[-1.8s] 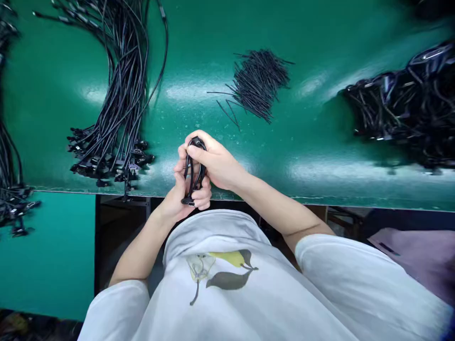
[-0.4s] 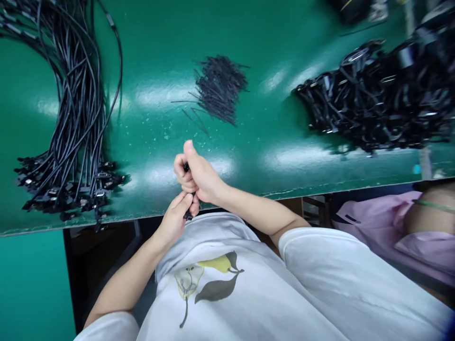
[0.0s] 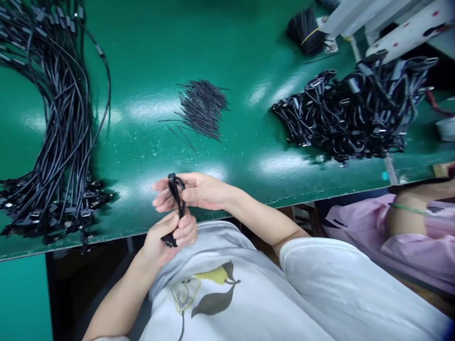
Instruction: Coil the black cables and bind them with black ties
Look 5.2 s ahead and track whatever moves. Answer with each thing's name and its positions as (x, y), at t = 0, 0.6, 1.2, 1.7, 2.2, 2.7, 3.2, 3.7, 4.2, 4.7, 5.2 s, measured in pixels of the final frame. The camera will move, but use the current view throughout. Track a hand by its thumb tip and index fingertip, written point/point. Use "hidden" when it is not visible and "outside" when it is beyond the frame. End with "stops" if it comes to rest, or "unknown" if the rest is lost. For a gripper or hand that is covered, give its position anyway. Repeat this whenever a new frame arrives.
black cable: (176, 207) (182, 193) (170, 183) (170, 187) (166, 192) (162, 187) (164, 202) (166, 216) (154, 205) (156, 208) (163, 211)
black twist tie: hidden hidden hidden hidden (206, 138) (172, 192) hidden hidden hidden (177, 187) (177, 194)
left hand: (181, 214)/(179, 230) (188, 200)/(192, 208) (175, 192)/(178, 200) (173, 195)/(180, 195) (176, 193)/(177, 179) (171, 187)/(175, 174) (179, 201)/(180, 209) (180, 204)/(177, 207) (174, 189)/(181, 184) (173, 198)/(190, 202) (182, 218)/(196, 213)
right hand: (188, 195)/(156, 188) (174, 183)/(169, 181) (208, 112)/(210, 111) (216, 107)/(215, 109) (206, 140)/(205, 142) (179, 194)/(179, 195) (176, 206)/(182, 204) (181, 202)/(187, 198) (180, 186)/(184, 187) (179, 177)/(183, 185) (177, 186)/(181, 193)

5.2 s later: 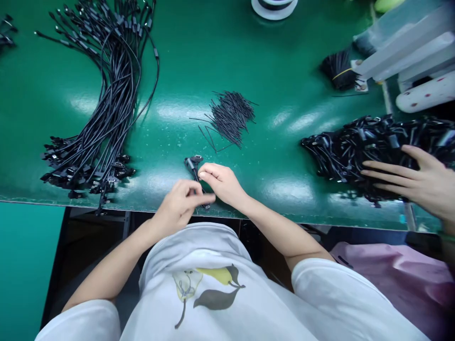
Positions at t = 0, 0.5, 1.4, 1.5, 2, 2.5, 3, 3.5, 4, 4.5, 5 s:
black cable: (197, 178) (195, 181) (200, 175) (205, 175) (303, 152) (299, 160) stops
black cable: (154, 90) (154, 90) (154, 90) (154, 90) (154, 90) (154, 90) (117, 66) (68, 58) (188, 183) (156, 175) (156, 180)
black twist tie: (198, 180) (195, 183) (202, 175) (206, 176) hidden hidden hidden hidden hidden hidden hidden
left hand: (198, 201)/(212, 200) (198, 189)/(193, 176) (194, 173)/(189, 173) (198, 175)/(194, 175) (117, 177)/(101, 163) (115, 162)/(114, 151) (75, 180)/(84, 182) outside (173, 198)/(187, 196) (101, 206)/(124, 205) (159, 194)/(167, 196)
right hand: (199, 173)/(200, 181) (199, 179)/(199, 184) (207, 178)/(207, 175) (211, 179)/(213, 176) (298, 151)/(309, 144) (140, 120)/(129, 115) (126, 36)/(134, 42) outside (189, 170)/(201, 165) (224, 138)/(217, 136) (169, 211)/(177, 207)

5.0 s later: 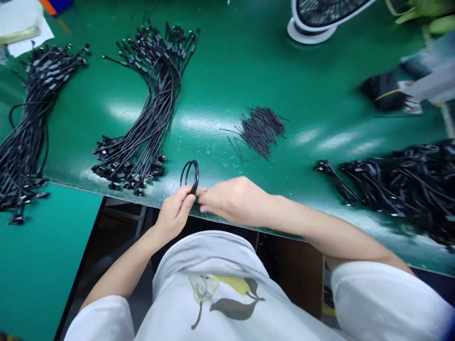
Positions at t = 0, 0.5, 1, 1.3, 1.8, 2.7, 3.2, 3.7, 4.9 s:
black cable: (191, 180) (205, 189) (216, 206) (214, 214) (222, 218) (209, 195) (206, 190) (215, 188) (226, 180)
black twist tie: hidden hidden hidden hidden hidden hidden (282, 134) (249, 164) hidden
left hand: (194, 193)/(198, 196) (197, 191)/(201, 205) (216, 216)/(225, 210) (216, 219)/(219, 225) (226, 222)/(228, 227) (219, 194)/(216, 207) (214, 190)/(216, 193) (222, 189)/(224, 182) (220, 198)/(217, 194)
right hand: (202, 210)/(207, 209) (217, 169)/(213, 184) (213, 167)/(210, 177) (203, 174)/(202, 185) (223, 171)/(216, 186) (257, 151)/(252, 155) (286, 131)/(282, 133) (254, 165)/(251, 169) unknown

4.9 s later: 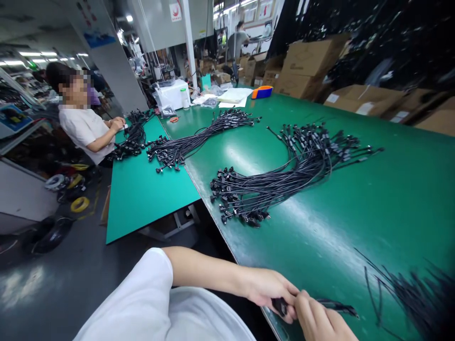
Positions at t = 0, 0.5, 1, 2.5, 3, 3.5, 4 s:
black cable: (316, 305) (295, 302) (322, 310) (335, 291) (333, 294) (381, 339) hidden
left hand: (303, 315)/(303, 307) (300, 298)/(308, 303) (298, 285)/(323, 308) (337, 330)/(345, 288) (333, 289)/(337, 282) (314, 300)/(318, 293) unknown

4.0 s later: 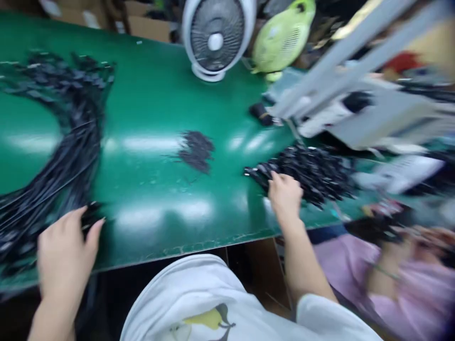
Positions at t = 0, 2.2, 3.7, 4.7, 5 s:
black cable: hidden (63, 290) (132, 242) (139, 269) (147, 268)
right hand: (271, 180)/(270, 172) (95, 252)/(114, 243) (135, 230)/(141, 237) (129, 232)/(125, 240) (132, 235)/(129, 246)

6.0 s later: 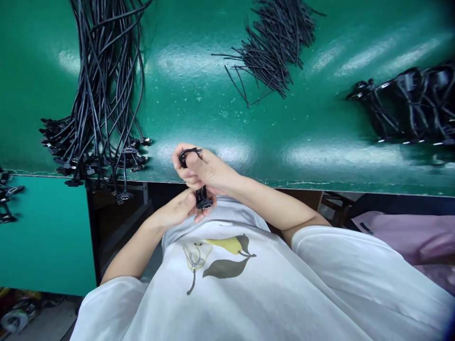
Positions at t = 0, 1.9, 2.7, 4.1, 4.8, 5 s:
black cable: (198, 182) (208, 161) (206, 153) (216, 136) (217, 137) (204, 130)
left hand: (193, 195)/(215, 203) (211, 167)/(214, 176) (211, 155)/(211, 167) (216, 145)/(219, 135) (215, 144)/(223, 140) (202, 134)/(209, 129)

